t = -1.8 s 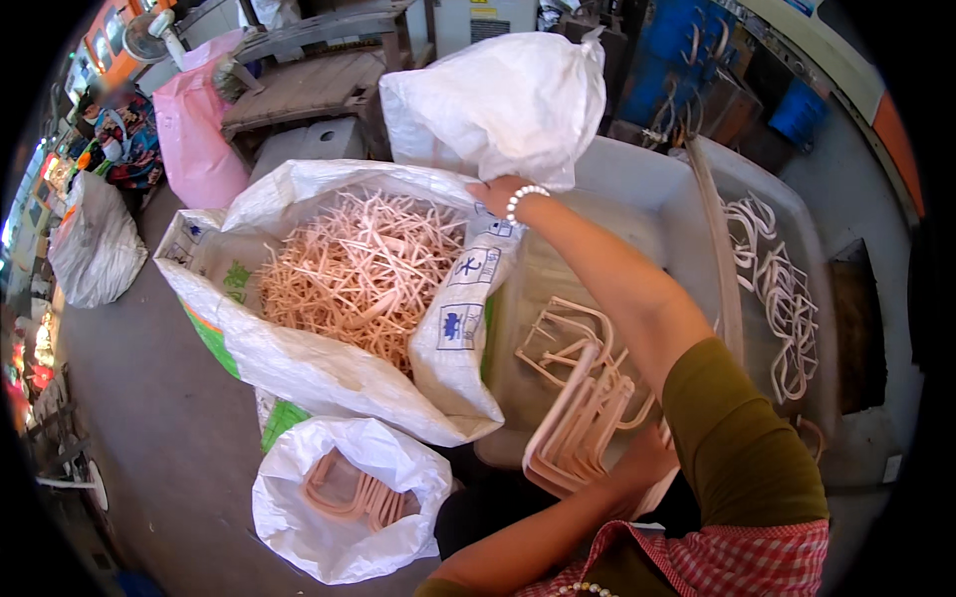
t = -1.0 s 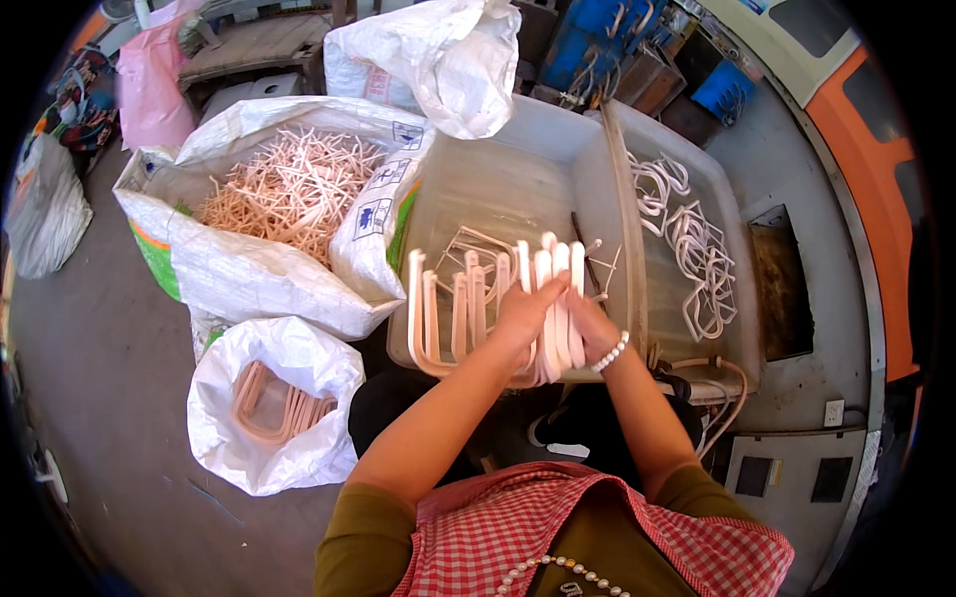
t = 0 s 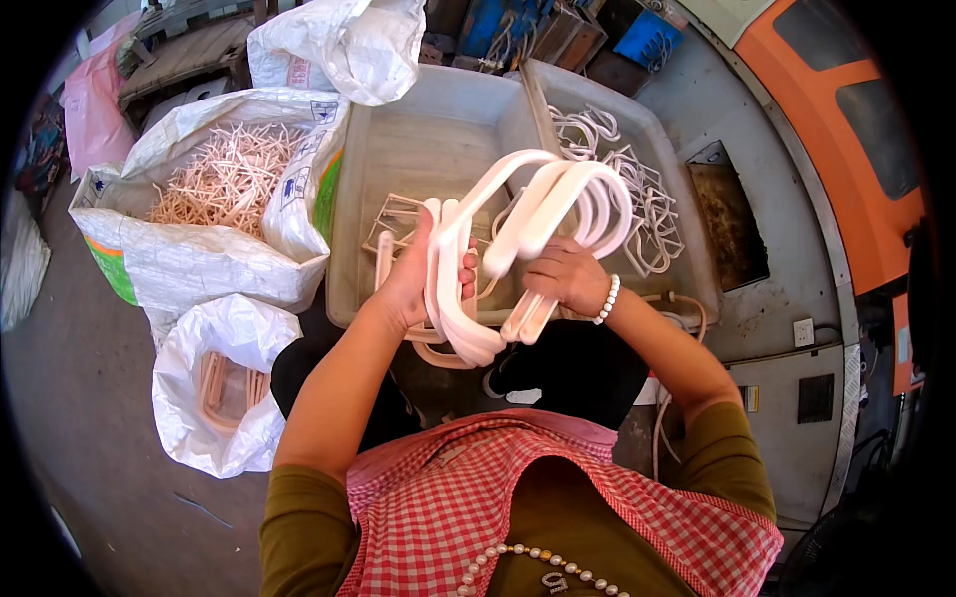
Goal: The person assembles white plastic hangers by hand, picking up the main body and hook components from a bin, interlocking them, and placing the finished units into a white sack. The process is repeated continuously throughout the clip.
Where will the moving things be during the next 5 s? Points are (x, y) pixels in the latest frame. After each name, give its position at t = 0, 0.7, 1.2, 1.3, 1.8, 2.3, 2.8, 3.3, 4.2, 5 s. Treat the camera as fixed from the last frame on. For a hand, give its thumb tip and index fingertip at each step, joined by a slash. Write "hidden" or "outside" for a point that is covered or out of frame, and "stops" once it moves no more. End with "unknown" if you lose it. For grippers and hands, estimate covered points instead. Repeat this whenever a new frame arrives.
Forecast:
large bundle of pale pink U-shaped plastic pieces: (500, 246) (480, 283) (468, 274) (466, 272) (476, 304) (417, 222) (198, 365) (267, 400) (232, 399) (215, 386)
small white sack: (224, 387) (224, 387) (224, 387) (224, 387) (224, 387) (224, 387) (245, 412) (262, 394) (211, 400) (228, 403)
left hand: (429, 211)/(476, 237) (483, 270)/(516, 269) (475, 265)/(501, 259) (473, 260)/(498, 253) (514, 274)/(487, 271) (297, 269)/(295, 226) (305, 464)/(292, 446) (250, 456)/(239, 446) (153, 436)/(151, 438) (235, 396)/(223, 392)
right hand: (539, 288)/(533, 281) (477, 289)/(460, 276) (508, 304)/(487, 284) (512, 313)/(491, 286) (509, 291)/(486, 283) (444, 257)/(430, 209) (224, 399)/(204, 376) (310, 416)/(282, 421) (256, 403)/(250, 409) (230, 355)/(213, 348)

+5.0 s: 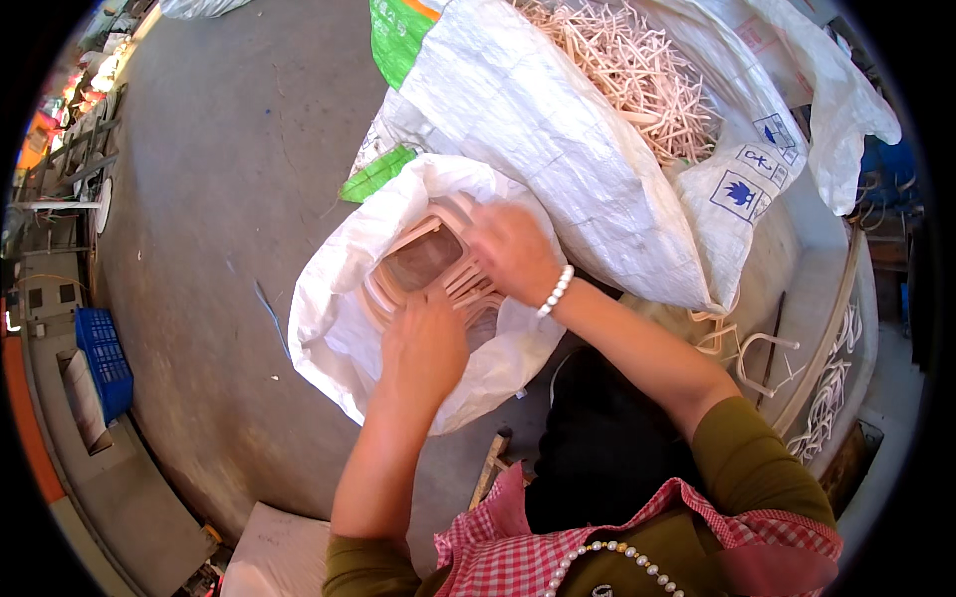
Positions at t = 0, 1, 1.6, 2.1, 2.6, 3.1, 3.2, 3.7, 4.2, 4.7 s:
large bundle of pale pink U-shaped plastic pieces: (430, 269) (426, 269) (422, 269) (431, 268) (411, 269) (426, 274) stops
small bunch of pale pink U-shaped plastic pieces: (713, 336) (713, 336) (713, 336) (713, 336) (713, 336) (713, 336) (713, 336) (725, 321) (736, 338) (841, 430)
left hand: (460, 315)/(443, 291) (452, 273)/(436, 245) (426, 352)/(421, 341) (441, 355)/(434, 347) (383, 303)/(379, 297) (526, 322)/(528, 302) (618, 374)/(633, 357) (682, 366)/(691, 357) (686, 363)/(681, 360) (811, 369)/(802, 358)
right hand: (480, 251)/(466, 227) (652, 315)/(648, 302) (658, 387)/(654, 377) (653, 395)/(651, 385) (654, 402)/(653, 393) (695, 346)/(697, 337) (679, 328)/(688, 313) (682, 356)/(686, 346) (688, 360)/(690, 358) (789, 397)/(784, 383)

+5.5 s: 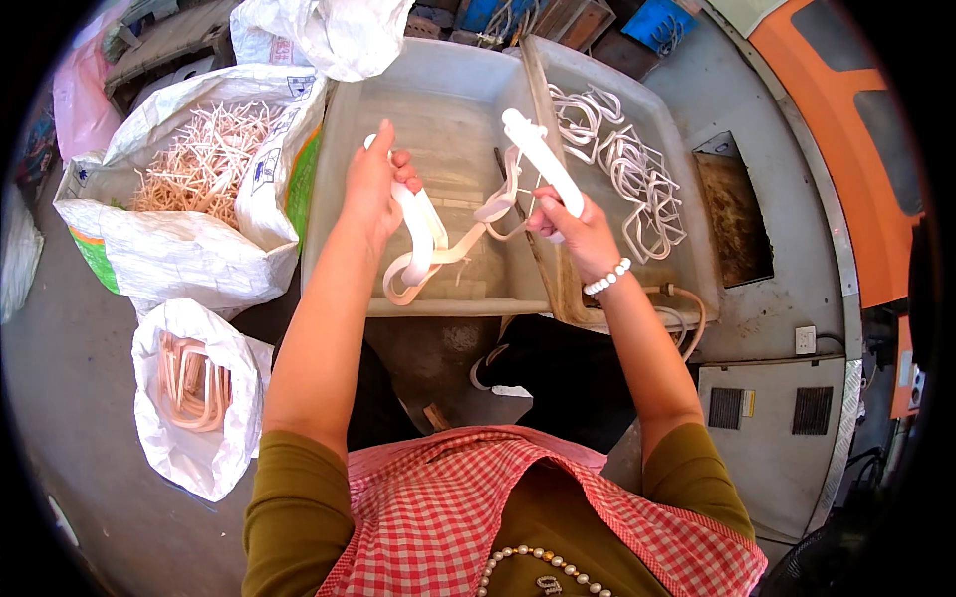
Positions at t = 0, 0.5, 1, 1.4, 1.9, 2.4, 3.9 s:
small bunch of pale pink U-shaped plastic pieces: (471, 216) (469, 195) (460, 201) (459, 199) (478, 171) (486, 170) (437, 233)
left hand: (392, 121)/(392, 141) (361, 112)/(380, 117) (386, 107)/(401, 117) (446, 121)/(448, 127) (329, 122)/(339, 122) (417, 159)/(424, 172) (435, 197)/(446, 204)
right hand: (547, 201)/(538, 194) (532, 189)/(521, 189) (471, 241)/(491, 232) (497, 220)/(506, 222) (552, 214)/(555, 208) (524, 208)/(526, 203) (548, 193)/(544, 177)

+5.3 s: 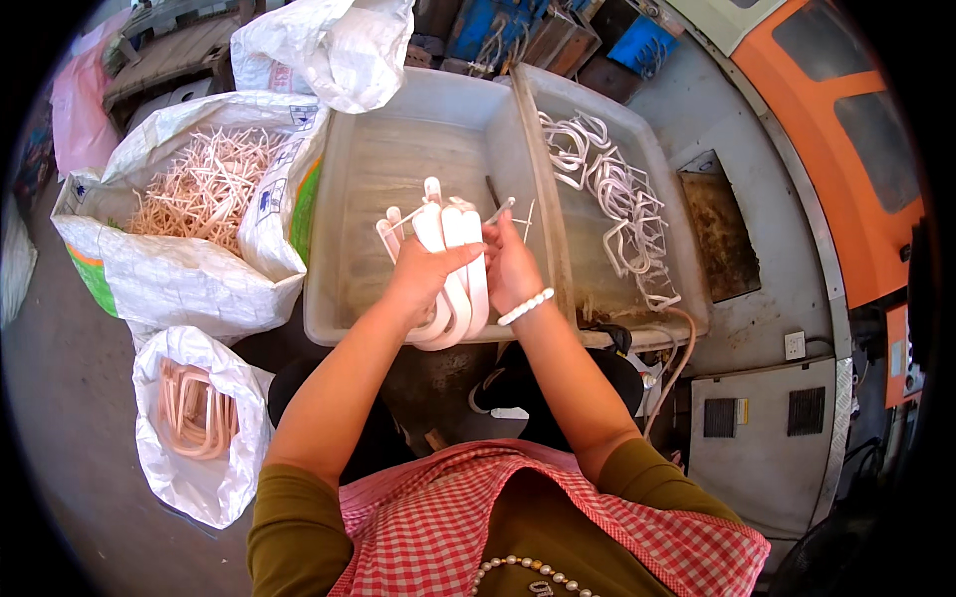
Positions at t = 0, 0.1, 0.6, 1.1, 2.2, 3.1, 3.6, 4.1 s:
small bunch of pale pink U-shaped plastic pieces: (445, 269) (447, 268) (416, 285) (410, 289) (383, 245) (384, 243) (362, 239) (411, 288)
bunch of thin plastic runner scraps: hidden hidden (476, 249) (487, 257) (480, 197) (469, 226) (446, 337) (226, 95)
left hand: (481, 251)/(477, 230) (489, 273)/(488, 251) (481, 277)/(479, 273) (449, 250)/(449, 250) (438, 288)/(444, 275) (435, 265)/(434, 250) (429, 258)/(427, 247) (425, 243)/(412, 229)
right hand: (498, 211)/(465, 221) (497, 199)/(458, 218) (456, 254)/(457, 240) (464, 229)/(453, 225) (468, 200)/(467, 212) (452, 231)/(449, 218) (480, 313)/(469, 331) (278, 115)/(280, 85)

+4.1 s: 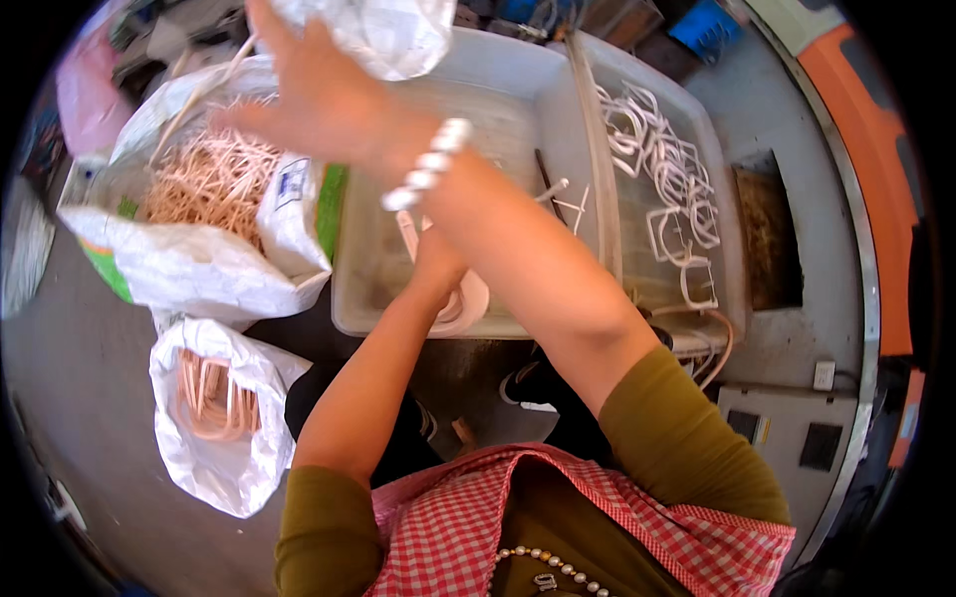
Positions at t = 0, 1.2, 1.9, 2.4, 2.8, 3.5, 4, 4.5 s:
small bunch of pale pink U-shaped plastic pieces: (448, 284) (472, 272) (471, 286) (475, 287) (454, 299) (442, 283) (474, 310) (488, 283)
single pale pink U-shaped plastic piece: (559, 204) (516, 230) (502, 315) (510, 329) (491, 328) (479, 308) (511, 325) hidden
left hand: (466, 235)/(452, 217) (492, 231)/(495, 231) (492, 231)/(519, 232) (538, 288)/(539, 256) (516, 267)/(508, 260) (453, 203)/(461, 210) (497, 268)/(503, 237) (455, 226)/(466, 205)
right hand: (274, 111)/(278, 68) (546, 277)/(548, 273) (511, 270)/(502, 266) (552, 209)/(534, 212) (482, 307)/(476, 289) (453, 219)/(464, 190) (501, 323)/(483, 297) (553, 315)/(537, 296)

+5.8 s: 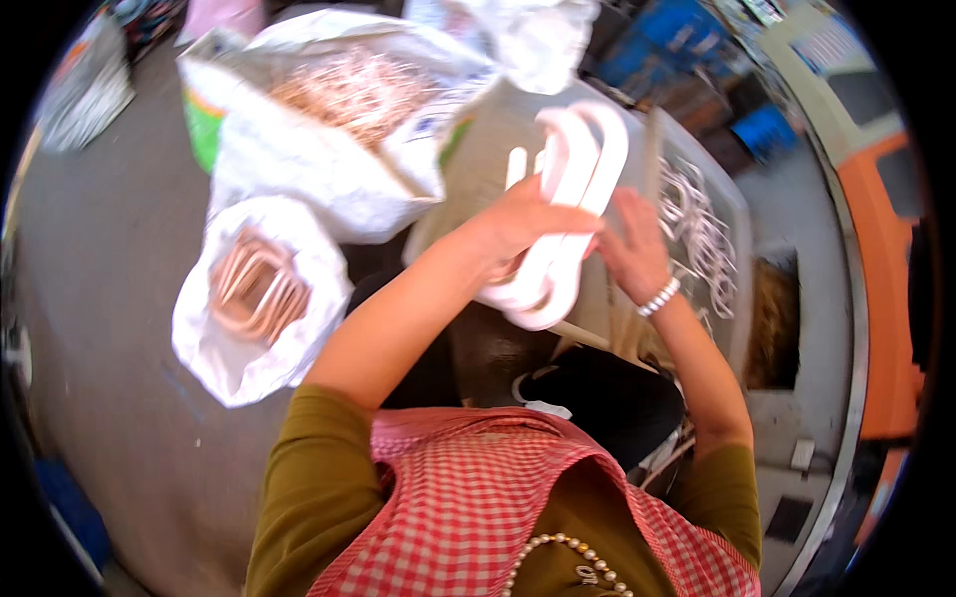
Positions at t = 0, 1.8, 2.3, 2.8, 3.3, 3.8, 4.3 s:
small bunch of pale pink U-shaped plastic pieces: (560, 216) (320, 327) (318, 313) hidden hidden hidden hidden
small white sack: (260, 300) (276, 303) (296, 303) (431, 263) stops
long thin dark stick: (607, 236) (607, 236) (607, 236) (618, 274) (630, 274) (673, 330) (649, 273)
left hand: (592, 220)/(595, 205) (374, 335)/(359, 322) (220, 341)/(202, 345) (482, 207)/(476, 157) (596, 301)/(600, 287) (580, 306)/(586, 290) (577, 305)/(582, 288)
right hand: (611, 242)/(599, 212) (373, 326)/(382, 307) (352, 313)/(366, 297) (603, 327)/(605, 325) (614, 334)/(616, 332) (655, 410)/(653, 412) (632, 294)/(629, 295)

